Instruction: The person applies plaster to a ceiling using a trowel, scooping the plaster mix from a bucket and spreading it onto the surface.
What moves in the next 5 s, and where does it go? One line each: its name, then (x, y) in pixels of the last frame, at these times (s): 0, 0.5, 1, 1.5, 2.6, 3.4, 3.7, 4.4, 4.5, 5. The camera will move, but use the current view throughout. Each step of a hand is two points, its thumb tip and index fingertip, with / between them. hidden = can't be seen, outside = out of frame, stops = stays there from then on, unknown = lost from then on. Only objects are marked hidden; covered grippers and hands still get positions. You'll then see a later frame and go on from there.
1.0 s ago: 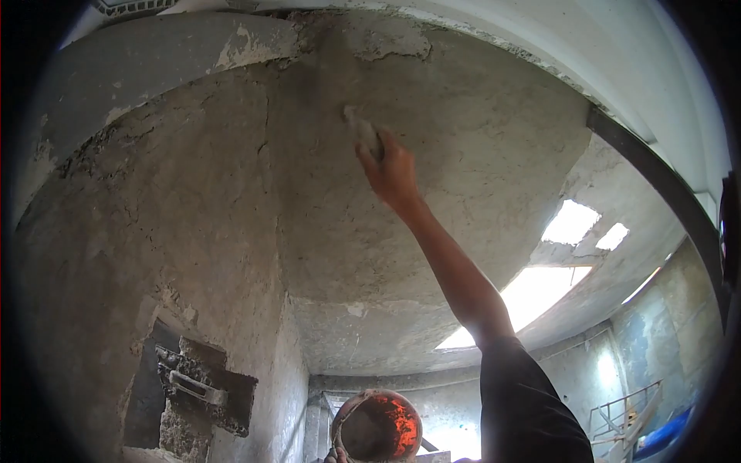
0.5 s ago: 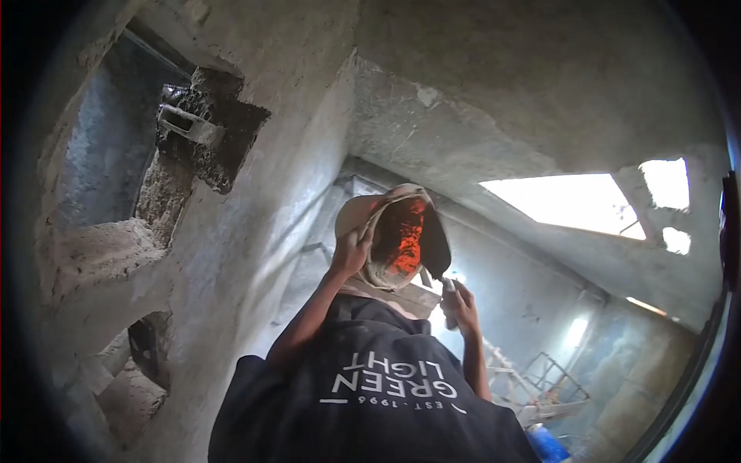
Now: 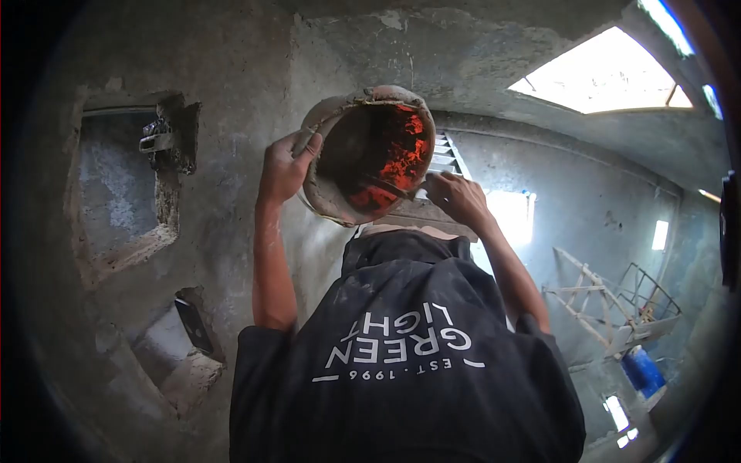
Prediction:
orange plaster bucket: (367, 156) (379, 151) (390, 142) (359, 135) (342, 139) (358, 149) (362, 149) (389, 159) (385, 158) (357, 154)
pointed plastering trowel: (391, 188) (363, 170) (356, 166) (431, 103) hidden hidden hidden hidden hidden hidden
left hand: (321, 136)/(319, 144) (324, 111)/(315, 112) (333, 101)/(326, 109) (309, 122)/(306, 132) (312, 143)/(313, 154) (327, 155)/(328, 167) (331, 158)/(331, 167) (366, 164)/(359, 170) (359, 168)/(354, 173) (328, 161)/(331, 171)
right hand: (431, 193)/(430, 179) (399, 185)/(400, 163) (394, 192)/(391, 176) (473, 156)/(462, 134) unknown

